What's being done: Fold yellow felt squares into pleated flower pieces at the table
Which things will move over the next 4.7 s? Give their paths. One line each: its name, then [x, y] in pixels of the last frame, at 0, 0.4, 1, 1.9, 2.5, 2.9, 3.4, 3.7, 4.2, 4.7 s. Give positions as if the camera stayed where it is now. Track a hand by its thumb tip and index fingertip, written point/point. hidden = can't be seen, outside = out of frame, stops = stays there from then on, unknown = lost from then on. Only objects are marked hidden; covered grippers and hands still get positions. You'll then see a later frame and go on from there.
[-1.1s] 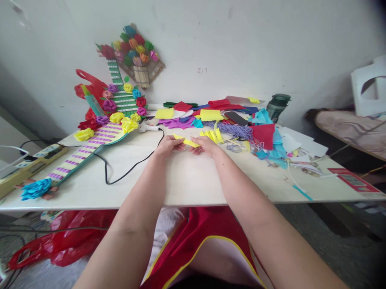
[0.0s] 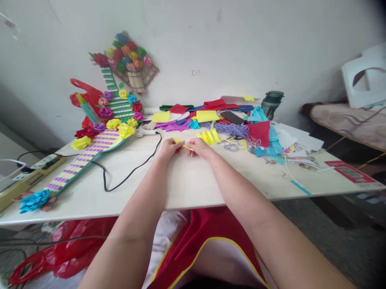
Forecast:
pleated yellow felt piece: [183, 144] [180, 143] [182, 142] [178, 139] [180, 135] [176, 137] [182, 144] [183, 144] [186, 140] [185, 141]
left hand: [187, 142]/[182, 145] [186, 142]/[182, 146] [179, 135]/[178, 145] [170, 129]/[173, 140] [179, 138]/[183, 136] [185, 141]/[183, 145] [180, 137]/[182, 139] [181, 136]/[181, 140] [180, 137]/[182, 135] [184, 141]/[185, 137]

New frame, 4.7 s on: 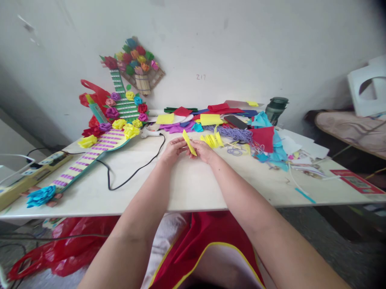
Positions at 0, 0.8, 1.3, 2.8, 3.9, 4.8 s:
pleated yellow felt piece: [207, 140] [207, 140] [207, 140] [207, 141] [202, 136] [186, 139]
left hand: [187, 143]/[189, 140] [184, 142]/[181, 140] [185, 141]/[181, 140] [184, 144]/[185, 143] [185, 144]/[182, 144] [183, 143]/[180, 144]
right hand: [188, 140]/[187, 146] [183, 149]/[186, 146] [189, 149]/[187, 151] [212, 133]/[209, 131] [210, 139]/[208, 139] [191, 142]/[192, 143]

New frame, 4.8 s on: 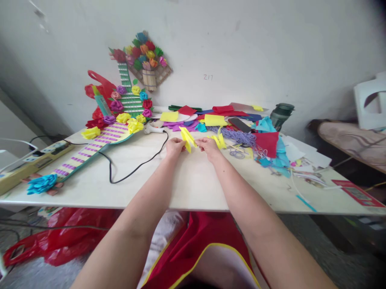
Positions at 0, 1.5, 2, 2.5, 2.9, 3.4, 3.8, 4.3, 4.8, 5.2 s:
right hand: [195, 141]/[196, 142] [194, 146]/[194, 147] [192, 147]/[193, 146] [193, 144]/[192, 143] [193, 145]/[192, 145] [192, 145]/[191, 145] [193, 146]/[191, 146] [194, 146]/[192, 145] [193, 142]/[188, 146] [188, 144]/[189, 148]

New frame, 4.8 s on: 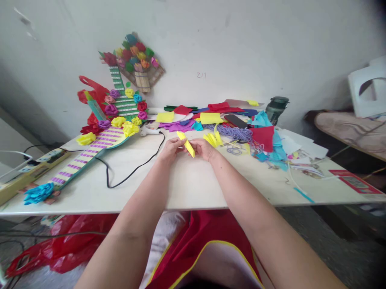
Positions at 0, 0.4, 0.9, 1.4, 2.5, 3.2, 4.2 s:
pleated yellow felt piece: [186, 144] [185, 144] [184, 143] [184, 144] [184, 137] [179, 135] [193, 145]
pleated yellow felt piece: [188, 144] [185, 144] [185, 143] [184, 144] [184, 137] [180, 135] [194, 145]
left hand: [187, 140]/[184, 144] [186, 138]/[181, 144] [188, 139]/[183, 144] [187, 139]/[183, 142] [186, 137]/[185, 142] [187, 135]/[184, 141] [194, 146]/[194, 148]
right hand: [189, 142]/[184, 146] [184, 144]/[185, 147] [187, 144]/[186, 149] [186, 143]/[186, 148] [188, 141]/[189, 147] [188, 141]/[187, 143] [189, 140]/[191, 140]

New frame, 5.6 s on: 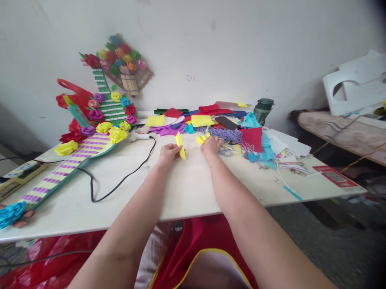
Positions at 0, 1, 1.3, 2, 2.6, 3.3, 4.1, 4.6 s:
pleated yellow felt piece: [180, 146] [174, 143] stops
pleated yellow felt piece: [181, 146] [175, 143] stops
pleated yellow felt piece: [201, 140] [183, 143] stops
left hand: [184, 146]/[180, 148] [176, 141]/[173, 145] stops
right hand: [206, 143]/[205, 142] [185, 145]/[184, 143] [184, 144]/[183, 145] [183, 145]/[184, 148] [182, 145]/[184, 146] stops

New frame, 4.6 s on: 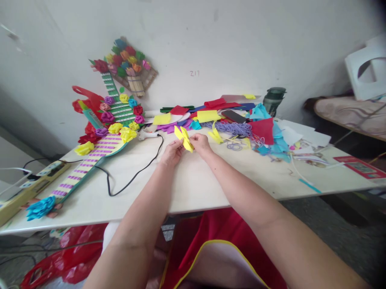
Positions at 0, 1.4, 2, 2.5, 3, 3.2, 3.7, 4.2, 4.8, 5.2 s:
right hand: [187, 139]/[189, 142] [187, 137]/[186, 142] [187, 138]/[185, 138] [190, 135]/[187, 136] [190, 137]/[188, 138] [190, 137]/[188, 139] [188, 137]/[186, 139] [186, 139]/[184, 141] [185, 141]/[182, 143] [188, 140]/[181, 140]

